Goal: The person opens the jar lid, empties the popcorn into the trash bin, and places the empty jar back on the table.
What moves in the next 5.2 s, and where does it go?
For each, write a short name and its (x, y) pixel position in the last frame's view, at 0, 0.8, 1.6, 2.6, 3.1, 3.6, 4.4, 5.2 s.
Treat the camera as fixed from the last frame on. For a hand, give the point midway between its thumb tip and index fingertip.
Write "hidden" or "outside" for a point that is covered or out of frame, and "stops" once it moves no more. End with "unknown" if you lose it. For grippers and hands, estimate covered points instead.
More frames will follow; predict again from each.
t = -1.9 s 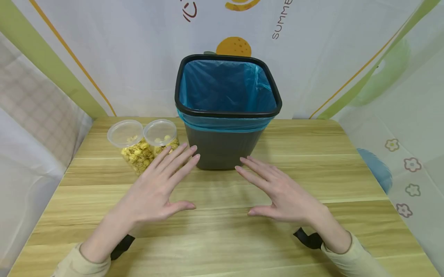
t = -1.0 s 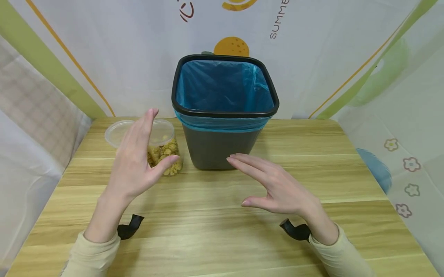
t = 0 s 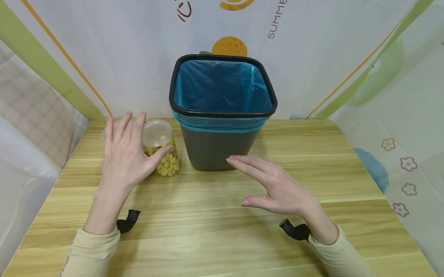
clear plastic popcorn jar: (162, 151) (165, 157) (181, 164) (210, 186) (220, 184) (224, 174) stops
clear round jar lid: (157, 132) (162, 138) (186, 153) (231, 185) (237, 180) (249, 166) (252, 160) (251, 162)
left hand: (154, 130) (158, 133) (182, 153) (230, 185) (230, 183) (226, 180) (223, 174) (223, 178)
right hand: (231, 183) (230, 183) (232, 176) (223, 183) (229, 178) (241, 166) (247, 159) (247, 163)

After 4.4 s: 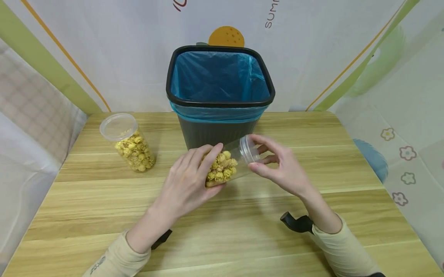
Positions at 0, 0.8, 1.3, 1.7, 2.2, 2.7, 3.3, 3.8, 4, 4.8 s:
clear round jar lid: (250, 151) (249, 153) (248, 154) (248, 155) (248, 160) (248, 158) (248, 156) (247, 162) (247, 161) (254, 158)
right hand: (245, 150) (245, 155) (243, 156) (243, 157) (244, 161) (247, 145) (243, 153) (243, 165) (243, 167) (254, 165)

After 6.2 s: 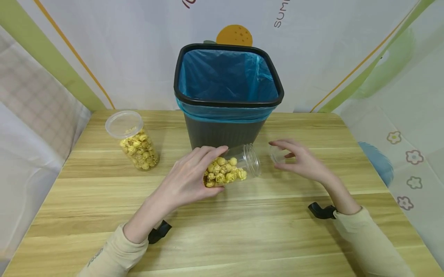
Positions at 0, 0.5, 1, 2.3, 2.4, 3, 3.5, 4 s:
clear plastic popcorn jar: (230, 166) (230, 165) (230, 165) (226, 158) (225, 155) (221, 146) (218, 139) (217, 123)
left hand: (222, 169) (222, 169) (222, 169) (218, 161) (218, 159) (213, 149) (210, 143) (208, 128)
right hand: (269, 155) (267, 159) (267, 163) (279, 120) (281, 114) (285, 82) (277, 75) (269, 76)

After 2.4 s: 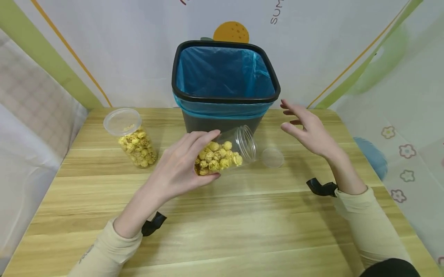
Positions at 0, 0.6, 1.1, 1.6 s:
clear plastic popcorn jar: (223, 152) (219, 142) (216, 135) (215, 120)
left hand: (216, 155) (211, 146) (208, 139) (206, 124)
right hand: (278, 110) (282, 79) (274, 72) (266, 73)

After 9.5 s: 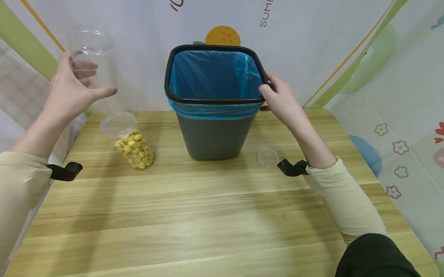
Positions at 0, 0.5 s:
clear plastic popcorn jar: (99, 69) (93, 90)
left hand: (93, 68) (96, 89)

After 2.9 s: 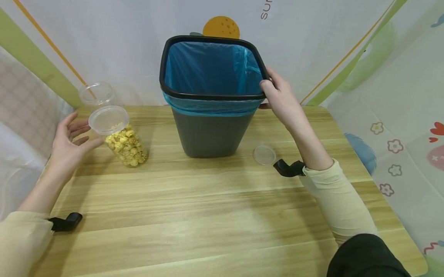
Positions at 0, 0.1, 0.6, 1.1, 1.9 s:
left hand: (84, 125) (83, 128) (96, 138) (116, 140) (126, 136)

